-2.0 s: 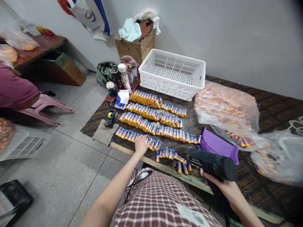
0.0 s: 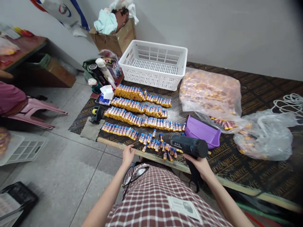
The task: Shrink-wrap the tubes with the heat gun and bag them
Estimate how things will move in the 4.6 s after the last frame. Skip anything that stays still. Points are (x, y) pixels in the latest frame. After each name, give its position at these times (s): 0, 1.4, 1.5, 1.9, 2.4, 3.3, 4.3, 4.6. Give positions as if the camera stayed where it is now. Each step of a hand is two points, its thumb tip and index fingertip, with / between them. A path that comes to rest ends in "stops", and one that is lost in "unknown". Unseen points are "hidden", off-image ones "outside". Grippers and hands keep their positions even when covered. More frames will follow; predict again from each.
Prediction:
black heat gun: (190, 146) (210, 158) (212, 159) (188, 148) (164, 141) (153, 139) (161, 138) (146, 131)
batch of small blue and yellow tubes: (147, 140) (148, 140) (148, 139) (143, 139) (136, 140) (134, 138) (143, 138) (130, 134)
left hand: (133, 149)/(133, 146) (152, 141)/(145, 132) (153, 142)/(146, 134) (145, 141)/(139, 134) (135, 145)/(132, 141) (118, 150)/(120, 148) (142, 144)/(140, 144) (114, 152)/(115, 152)
right hand: (184, 155)/(185, 153) (201, 167)/(203, 168) (203, 167)/(204, 167) (182, 155)/(183, 149) (161, 149)/(162, 142) (150, 148)/(152, 145) (154, 146)/(159, 140) (142, 138)/(145, 135)

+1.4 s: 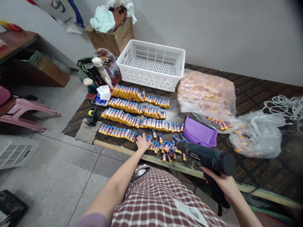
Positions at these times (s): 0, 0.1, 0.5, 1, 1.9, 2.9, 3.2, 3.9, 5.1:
black heat gun: (210, 160) (212, 160) (188, 150) (164, 143) (153, 141) (162, 140) (146, 133) (116, 126) (123, 134)
batch of small blue and yellow tubes: (147, 141) (147, 141) (142, 141) (135, 142) (133, 140) (141, 140) (128, 136) stops
left hand: (151, 142)/(143, 134) (152, 143)/(145, 135) (144, 142)/(138, 135) (133, 147)/(131, 143) (116, 153)/(118, 150) (141, 146)/(139, 146) (112, 155)/(113, 154) (89, 153)/(91, 153) (103, 131)/(106, 128)
right hand: (202, 168)/(203, 169) (204, 168)/(204, 168) (182, 157)/(183, 150) (161, 152)/(162, 144) (151, 150)/(152, 147) (155, 148)/(159, 142) (142, 141)/(145, 137) (110, 135)/(115, 130) (116, 141)/(123, 137)

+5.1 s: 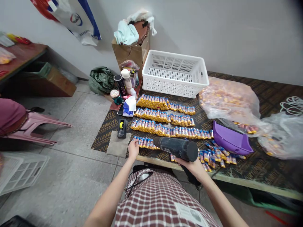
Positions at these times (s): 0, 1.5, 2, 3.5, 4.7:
black heat gun: (180, 149) (256, 172) (220, 158) (201, 152) (164, 148)
batch of small blue and yellow tubes: (151, 144) (171, 148) (162, 146) stops
left hand: (138, 144)/(139, 141) (188, 149)/(184, 141) (149, 157)/(148, 152) (139, 156)/(140, 152) (124, 162)/(126, 159)
right hand: (178, 159)/(179, 152) (249, 179)/(244, 179) (218, 167)/(216, 166) (197, 161)/(197, 159) (164, 158)/(164, 151)

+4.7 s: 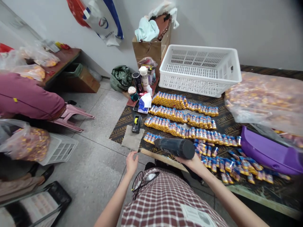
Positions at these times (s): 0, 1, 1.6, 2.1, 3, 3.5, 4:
black heat gun: (178, 148) (208, 157) (187, 151) (247, 177) (203, 159) (201, 156) (200, 155)
batch of small blue and yellow tubes: (152, 139) (152, 139) (152, 139) (174, 144) (164, 144) (161, 143) (159, 143)
left hand: (136, 156)/(138, 153) (140, 155)/(141, 152) (141, 153)/(143, 150) (172, 147)/(173, 138) (161, 142)/(151, 131) (154, 142)/(148, 137) (149, 142)/(146, 139)
right hand: (177, 158)/(178, 152) (203, 165)/(203, 160) (186, 160)/(187, 160) (235, 183)/(235, 182) (202, 169)/(202, 168) (196, 165)/(197, 159) (195, 164)/(196, 159)

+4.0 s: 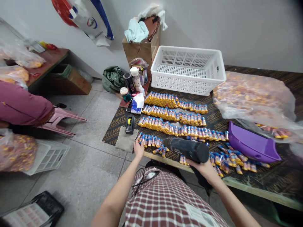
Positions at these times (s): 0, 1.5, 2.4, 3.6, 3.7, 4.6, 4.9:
black heat gun: (191, 151) (193, 155) (171, 147) (175, 146) (183, 148) (199, 162) (234, 170)
batch of small blue and yellow tubes: (152, 143) (151, 144) (151, 144) (151, 144) (151, 144) (158, 145) (167, 147)
left hand: (142, 142)/(140, 139) (137, 149)/(136, 144) (131, 149)/(132, 145) (133, 139)/(136, 136) (135, 139)/(138, 135) (153, 143)/(152, 142) (173, 154)/(174, 146)
right hand: (186, 160)/(188, 155) (191, 164)/(193, 161) (169, 156)/(170, 150) (172, 154)/(173, 150) (177, 156)/(179, 152) (196, 172)/(199, 175) (222, 176)/(221, 175)

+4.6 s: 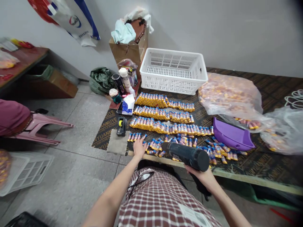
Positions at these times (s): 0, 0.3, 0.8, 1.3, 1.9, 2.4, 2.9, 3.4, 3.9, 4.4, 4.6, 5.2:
black heat gun: (189, 156) (218, 160) (202, 161) (175, 153) (220, 160) (266, 185) (276, 155) (262, 144) (248, 139) (229, 134) (219, 132) (198, 127)
batch of small blue and yellow tubes: (151, 144) (159, 145) (155, 144) (150, 144) stops
left hand: (146, 143)/(145, 142) (166, 152)/(166, 144) (148, 142)/(148, 137) (138, 151)/(137, 147) (138, 150)/(137, 145) (141, 150)/(140, 146) (147, 155)/(145, 151) (150, 171)/(147, 167) (148, 169)/(146, 165) (139, 168)/(137, 165) (134, 168)/(133, 164) (125, 168)/(125, 165)
right hand: (187, 166)/(190, 169) (209, 167)/(208, 165) (198, 171)/(200, 172) (172, 162)/(173, 154) (210, 166)/(210, 167) (252, 187)/(252, 189) (266, 158)/(262, 154) (257, 151)/(250, 147) (244, 148)/(239, 142) (225, 142)/(222, 138) (216, 140)/(214, 135) (194, 137)/(193, 132)

